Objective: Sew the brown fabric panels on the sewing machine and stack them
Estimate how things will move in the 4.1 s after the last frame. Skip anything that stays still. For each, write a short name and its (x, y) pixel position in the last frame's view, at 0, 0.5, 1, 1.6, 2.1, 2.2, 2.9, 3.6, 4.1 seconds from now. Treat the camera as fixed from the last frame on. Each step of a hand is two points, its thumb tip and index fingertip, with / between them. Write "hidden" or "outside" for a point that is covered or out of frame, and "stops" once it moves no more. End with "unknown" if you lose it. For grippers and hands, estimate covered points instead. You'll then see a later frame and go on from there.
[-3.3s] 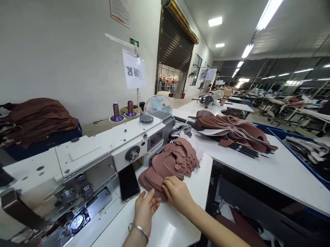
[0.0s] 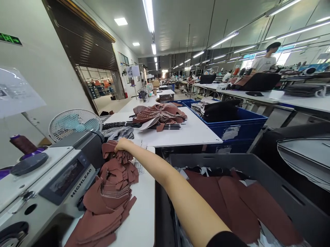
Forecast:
fanned stack of curved brown fabric pieces: (95, 226) (95, 226) (96, 227) (91, 233) (88, 243) (87, 244) (98, 233) outside outside
thick stack of curved brown fabric pieces: (111, 187) (111, 187) (111, 187) (111, 185) (110, 191) (110, 190) (115, 180) (117, 176) (113, 169)
small stack of curved brown fabric pieces: hidden (123, 137) (129, 157) (132, 160) stops

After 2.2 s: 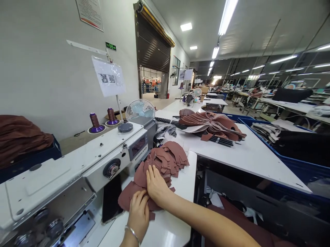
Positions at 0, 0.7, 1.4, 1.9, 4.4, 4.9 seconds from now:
fanned stack of curved brown fabric pieces: (135, 198) (142, 195) (142, 210) (141, 209) (141, 214) (141, 214)
thick stack of curved brown fabric pieces: (152, 169) (158, 164) (159, 162) (158, 154) (157, 169) (157, 176)
left hand: (144, 202)/(150, 195) (147, 194)/(153, 188) (150, 210)/(156, 195) (151, 209)/(156, 195) unknown
right hand: (149, 183)/(146, 172) (156, 166)/(152, 156) (157, 171)/(152, 160) (163, 161)/(160, 149) (157, 194)/(150, 172) (134, 245)/(128, 238)

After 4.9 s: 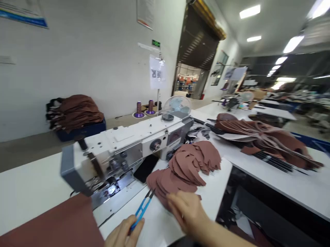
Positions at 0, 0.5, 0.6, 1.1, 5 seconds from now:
blue thread snips: hidden (128, 207) (126, 205) (122, 186) (160, 151)
large brown fabric panel: (57, 226) (57, 226) outside outside (59, 236)
right hand: (169, 200)/(163, 196) (125, 211)/(121, 210) (126, 206)/(126, 202) (119, 191)/(120, 189) (162, 153)/(158, 145)

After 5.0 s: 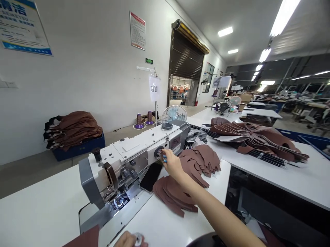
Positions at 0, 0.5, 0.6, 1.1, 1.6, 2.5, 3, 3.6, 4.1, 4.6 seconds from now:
blue thread snips: (164, 158) (160, 159) (162, 163) (149, 225) (158, 213) (161, 209) stops
bobbin wound with brown thread: (160, 153) (157, 175) (156, 181) (151, 217) (143, 222) hidden hidden hidden hidden hidden
right hand: (166, 159)/(162, 152) (162, 156)/(159, 152) (164, 162)/(159, 158) (153, 216)/(147, 205) (154, 213)/(156, 225) (127, 226)/(122, 218) unknown

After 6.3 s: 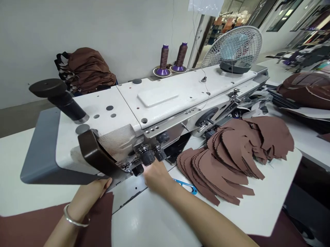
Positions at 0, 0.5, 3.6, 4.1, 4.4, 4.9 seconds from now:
blue thread snips: (187, 187) (187, 187) (187, 187) (187, 187) (166, 182) (136, 174)
left hand: (112, 173)/(106, 186) (110, 184)/(117, 186) unknown
right hand: (148, 172)/(143, 172) (146, 171)/(143, 171) (152, 167)/(148, 164) (148, 162)/(150, 162) (164, 184)/(163, 181) (145, 188)/(138, 177)

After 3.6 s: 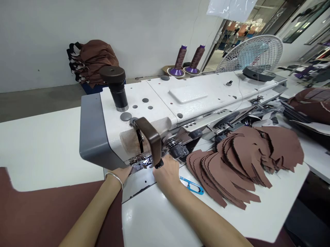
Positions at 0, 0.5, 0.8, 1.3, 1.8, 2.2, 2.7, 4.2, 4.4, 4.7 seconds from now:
blue thread snips: (192, 186) (192, 186) (173, 178) (145, 166) (163, 170) (178, 174) stops
empty metal bobbin: hidden hidden hidden hidden hidden (139, 244) (233, 197) (236, 122) stops
right hand: (161, 163)/(157, 160) (158, 158)/(159, 158) (174, 180)/(172, 178) (155, 183)/(148, 170) unknown

